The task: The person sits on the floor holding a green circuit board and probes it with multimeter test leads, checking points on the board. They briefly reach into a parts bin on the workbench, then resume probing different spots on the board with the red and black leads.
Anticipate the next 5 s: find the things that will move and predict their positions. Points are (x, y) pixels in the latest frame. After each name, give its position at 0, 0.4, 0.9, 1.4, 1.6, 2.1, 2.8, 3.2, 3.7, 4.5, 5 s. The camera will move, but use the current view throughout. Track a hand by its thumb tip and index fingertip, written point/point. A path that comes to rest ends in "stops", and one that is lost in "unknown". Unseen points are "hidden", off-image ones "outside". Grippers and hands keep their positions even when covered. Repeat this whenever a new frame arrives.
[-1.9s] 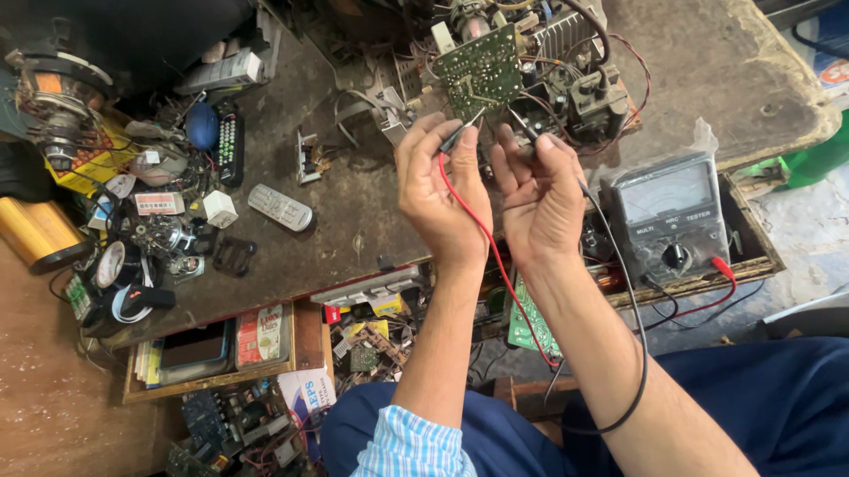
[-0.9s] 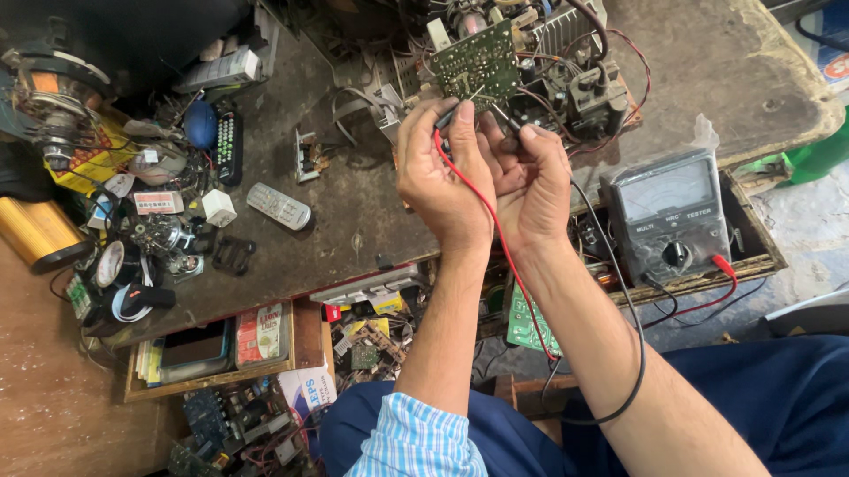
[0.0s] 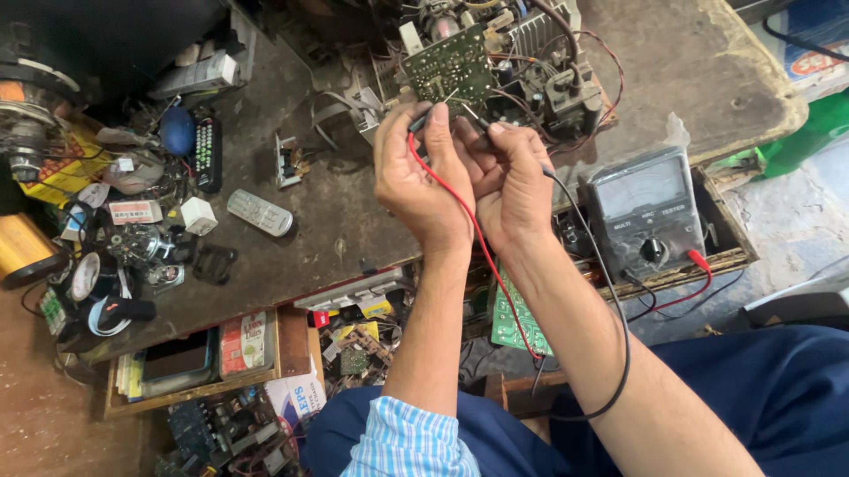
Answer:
green rectangular circuit board: (523, 311) (523, 311) (523, 311) (523, 311) (536, 300) (548, 315) stops
test probe with red lead: (421, 121) (420, 122) (449, 302) (457, 311) (477, 279) (475, 308) (452, 351) (440, 353) (434, 365) (462, 383) (470, 364)
test probe with black lead: (507, 142) (504, 141) (652, 300) (608, 372) (599, 369) (612, 380) stops
left hand: (438, 109)/(423, 106) (437, 108)/(421, 103) (464, 295)/(459, 287) (474, 306)/(471, 299) (489, 269)/(486, 272) (492, 299)/(491, 301) (464, 338)/(458, 334) (445, 350)/(450, 344) (449, 369)/(450, 363) (487, 382)/(474, 393) (486, 372)/(479, 348)
right hand: (498, 132)/(506, 133) (496, 130)/(502, 135) (626, 291)/(632, 283) (569, 354)/(576, 344) (555, 354)/(570, 347) (568, 370)/(582, 365) stops

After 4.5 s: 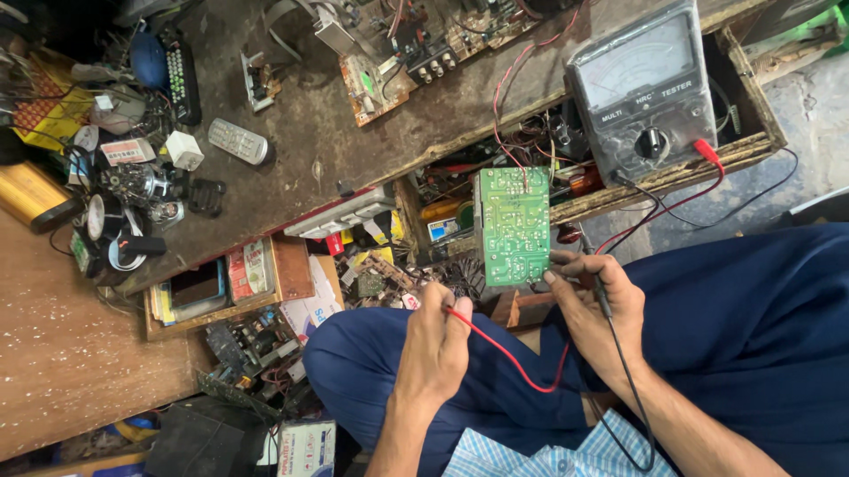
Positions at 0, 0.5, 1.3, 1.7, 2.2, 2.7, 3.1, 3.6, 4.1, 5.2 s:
test probe with red lead: (436, 299) (443, 281) (435, 259) (439, 243) (463, 214) (456, 219) (461, 226) (483, 233) (487, 234) (499, 199)
test probe with black lead: (598, 286) (599, 286) (598, 285) (598, 285) (598, 286) (601, 264) (587, 268) (583, 270) (582, 267) (579, 260)
left hand: (461, 298)/(450, 309) (459, 289)/(453, 265) (447, 259)/(447, 244) (449, 244)/(448, 233) (472, 211)/(473, 206) (468, 216)/(464, 206) (471, 225)/(467, 215) (494, 231)/(484, 223) (500, 230)/(488, 224) (514, 197)/(502, 189)
right hand: (551, 277)/(566, 270) (553, 278)/(566, 271) (552, 278)/(565, 270) (552, 277)/(566, 271) (550, 277)/(567, 270) (625, 267)/(590, 241) (575, 264)/(575, 248) (565, 265)/(571, 246) (559, 259)/(569, 245) (563, 257)/(568, 241)

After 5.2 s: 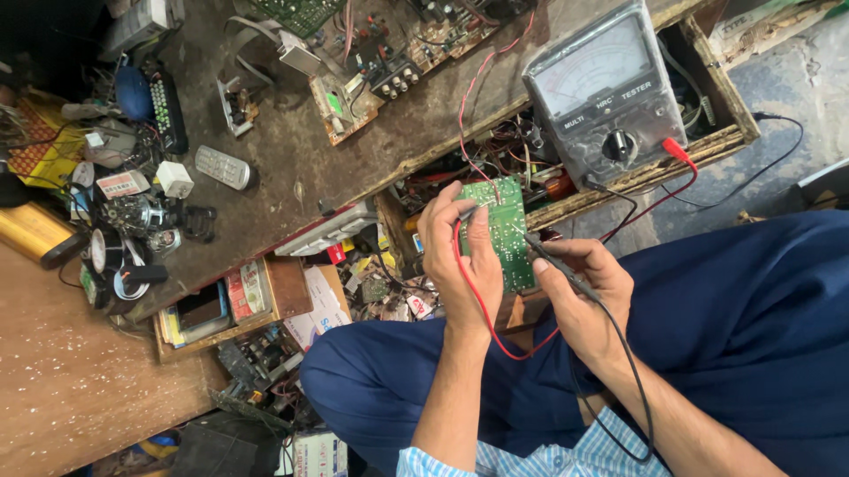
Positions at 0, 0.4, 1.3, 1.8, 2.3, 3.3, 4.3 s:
test probe with red lead: (468, 213) (475, 216) (464, 233) (464, 233) (464, 229) (461, 225) (503, 241)
test probe with black lead: (558, 266) (556, 260) (554, 250) (546, 260) (549, 249) (559, 287) (586, 271)
left hand: (483, 211)/(470, 204) (485, 215)/(473, 207) (474, 229)/(463, 221) (476, 229)/(463, 222) (475, 223)/(466, 218) (477, 223)/(468, 214) (515, 244)/(503, 233)
right hand: (542, 264)/(546, 248) (537, 252)/(546, 237) (537, 247)/(546, 225) (524, 257)/(531, 236) (533, 247)/(540, 227) (525, 290)/(543, 265) (585, 262)/(574, 239)

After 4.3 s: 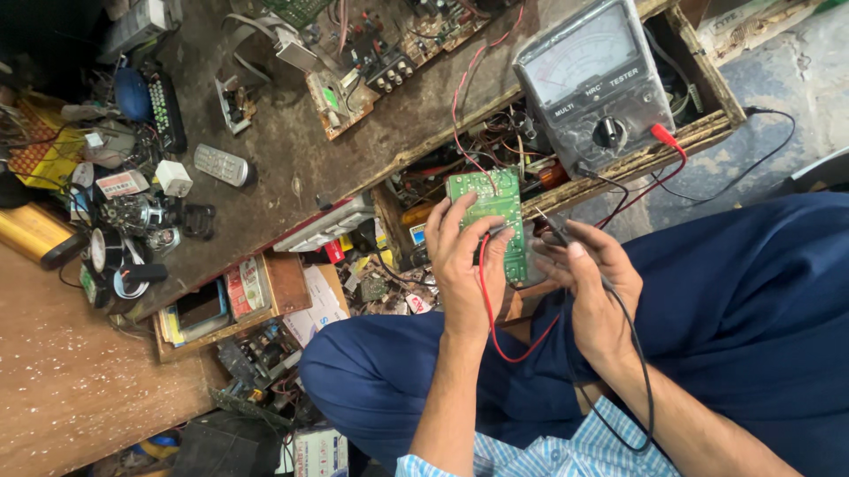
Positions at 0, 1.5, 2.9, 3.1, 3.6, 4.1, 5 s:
green rectangular circuit board: (487, 227) (487, 225) (487, 226) (487, 227) (487, 230) (486, 231) (473, 213)
test probe with red lead: (497, 229) (501, 224) (500, 226) (498, 226) (445, 273) (424, 263) (434, 273)
test probe with black lead: (580, 258) (581, 262) (567, 249) (568, 251) (562, 265) (568, 268) (580, 255)
left hand: (510, 232)/(497, 221) (511, 230)/(503, 215) (509, 227)/(502, 215) (508, 228)/(499, 216) (458, 271)/(448, 264) (434, 261)/(433, 251) (449, 272)/(445, 257)
right hand: (578, 248)/(567, 227) (567, 253)/(563, 244) (554, 238)/(552, 228) (557, 241)/(556, 229) (548, 266)/(553, 248) (548, 262)/(551, 244) (567, 253)/(562, 233)

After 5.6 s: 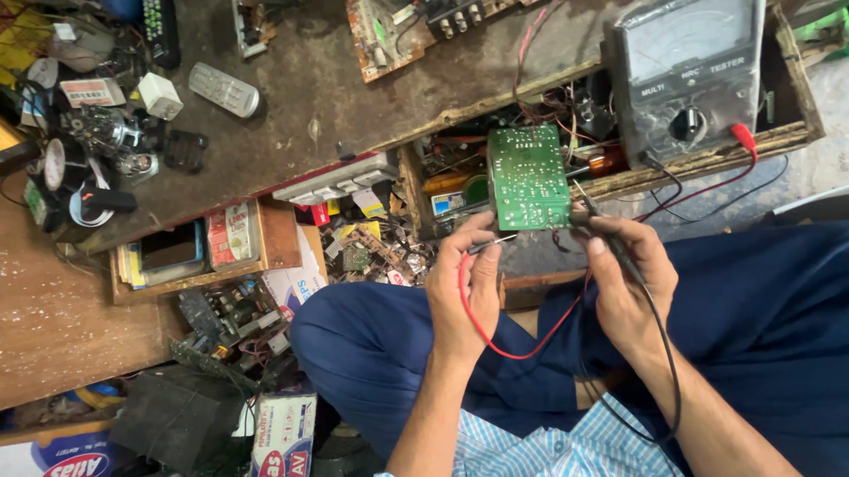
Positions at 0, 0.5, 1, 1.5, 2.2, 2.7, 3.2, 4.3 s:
test probe with red lead: (480, 248) (495, 236) (496, 233) (497, 228) (492, 230) (490, 231) stops
left hand: (494, 247)/(488, 238) (514, 233)/(505, 223) (509, 232)/(500, 223) (510, 227)/(501, 218) (505, 225)/(498, 220) (505, 224)/(498, 221) (502, 222)/(493, 217) (497, 223)/(490, 220)
right hand: (596, 243)/(600, 222) (586, 232)/(594, 210) (594, 231)/(593, 223) (585, 235)/(587, 227) (579, 238)/(580, 229) (574, 239)/(575, 231) (570, 237)/(572, 231) (566, 239)/(569, 228)

